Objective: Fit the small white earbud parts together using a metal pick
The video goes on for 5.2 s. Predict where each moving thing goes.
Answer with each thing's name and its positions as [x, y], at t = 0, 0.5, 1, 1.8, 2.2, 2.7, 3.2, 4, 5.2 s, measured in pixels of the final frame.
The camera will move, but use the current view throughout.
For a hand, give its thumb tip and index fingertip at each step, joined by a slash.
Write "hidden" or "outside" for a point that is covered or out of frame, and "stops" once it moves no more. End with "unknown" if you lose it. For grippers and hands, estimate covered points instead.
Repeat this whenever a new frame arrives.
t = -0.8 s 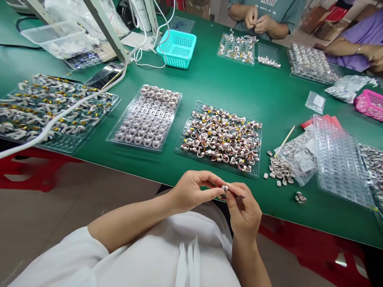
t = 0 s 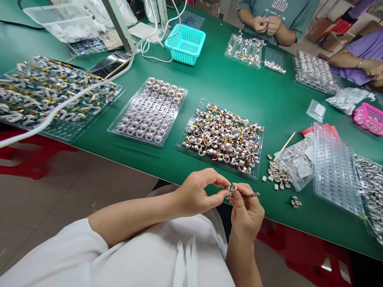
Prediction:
metal tweezers used as a pick: [245, 196] [244, 198] [243, 199] [241, 199] [238, 200] [238, 199] [238, 205] [243, 195] [236, 204]
right hand: [235, 192]/[235, 188] [234, 194]/[233, 189] [233, 195]/[231, 190] [231, 194]/[230, 187] [229, 195]/[228, 187] [229, 195]/[228, 187] [228, 198]/[229, 189] [231, 192]/[229, 186] [226, 194]/[230, 186]

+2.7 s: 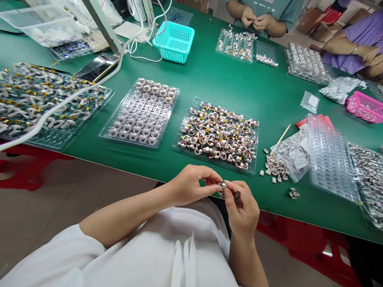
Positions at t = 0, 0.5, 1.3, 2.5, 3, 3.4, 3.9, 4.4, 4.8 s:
metal tweezers used as a pick: [236, 195] [236, 201] [240, 191] [233, 200] [230, 201] [230, 201] [229, 201] [231, 202] [234, 201]
left hand: [221, 188]/[222, 185] [226, 183]/[224, 181] [222, 184]/[223, 181] [223, 182]/[225, 178] [224, 180]/[225, 176] [223, 182]/[225, 176] [223, 181]/[224, 177] [219, 180]/[222, 178] [221, 183]/[228, 180]

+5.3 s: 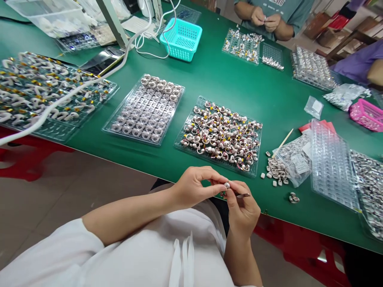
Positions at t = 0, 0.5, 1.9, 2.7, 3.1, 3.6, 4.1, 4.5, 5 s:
small white earbud assembly: [226, 188] [230, 188] [225, 190] [216, 198] [217, 197] [213, 195] [222, 195] [223, 190] [219, 184]
metal tweezers used as a pick: [239, 196] [244, 191] [238, 197] [234, 201] [234, 203] [229, 207] [238, 189] [237, 186] [234, 189]
left hand: [226, 188]/[229, 184] [229, 189]/[234, 186] [224, 190]/[230, 187] [220, 202]/[219, 191] [218, 197]/[221, 194] [215, 194]/[218, 193] [219, 193]/[236, 197] [218, 188]/[236, 190] [221, 183]/[226, 181]
right hand: [228, 190]/[228, 185] [232, 189]/[231, 185] [227, 193]/[227, 188] [219, 201]/[217, 195] [225, 200]/[218, 190] [226, 202]/[217, 195] [228, 190]/[220, 189] [225, 188]/[220, 192] [224, 187]/[221, 191]

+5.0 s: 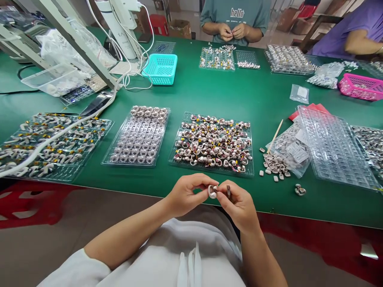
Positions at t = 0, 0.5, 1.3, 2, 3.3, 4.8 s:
right hand: [218, 193]/[216, 197] [218, 194]/[217, 198] [218, 196]/[217, 195] [219, 195]/[217, 193] [217, 196]/[212, 193] [217, 188]/[217, 189]

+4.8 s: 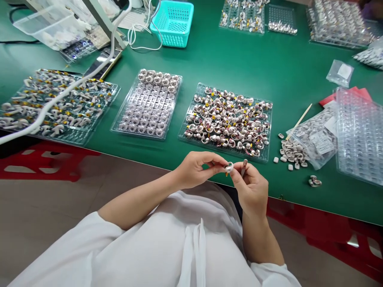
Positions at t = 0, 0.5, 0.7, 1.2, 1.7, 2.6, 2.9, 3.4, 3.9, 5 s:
small white earbud assembly: [229, 167] [228, 167] [227, 168] [224, 166] [225, 168] [220, 170] [221, 168] stops
metal tweezers used as a pick: [243, 171] [239, 168] [237, 169] [238, 173] [235, 180] [239, 187] [262, 178] [267, 188] [256, 184] [256, 181]
left hand: [225, 170]/[228, 166] [223, 169]/[227, 168] [221, 170]/[226, 169] [220, 169]/[223, 167] [226, 170]/[224, 165] [224, 171]/[225, 168] [226, 166]/[225, 164] [220, 165]/[221, 161] [220, 166]/[223, 162] [223, 165]/[224, 162]
right hand: [231, 169]/[230, 170] [229, 170]/[227, 171] [228, 170]/[225, 171] [228, 170]/[223, 170] [229, 178]/[224, 174] [232, 182]/[226, 175] [256, 175]/[249, 166] [257, 184]/[254, 178] [248, 182]/[246, 176] [250, 179]/[248, 174]

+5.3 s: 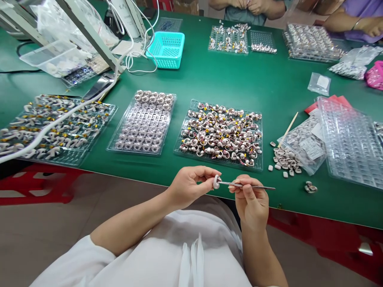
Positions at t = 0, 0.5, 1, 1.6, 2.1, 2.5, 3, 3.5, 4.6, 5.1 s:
metal tweezers used as a pick: [247, 186] [266, 191] [239, 187] [238, 188] [237, 187] [236, 187] [237, 183] stops
left hand: [217, 180]/[220, 178] [218, 186]/[221, 186] [223, 183]/[226, 181] [220, 184]/[225, 177] [219, 187]/[226, 180] [218, 187]/[226, 182] [222, 185]/[226, 179] [224, 181]/[225, 176] [219, 179]/[219, 175] [217, 180]/[221, 176]
right hand: [246, 185]/[242, 182] [263, 188]/[249, 190] [218, 188]/[225, 183] [222, 185]/[224, 182] [222, 185]/[224, 184] [222, 186]/[225, 186] [223, 184]/[226, 185] [224, 182]/[222, 180] [221, 184]/[219, 185] [223, 183]/[221, 183]

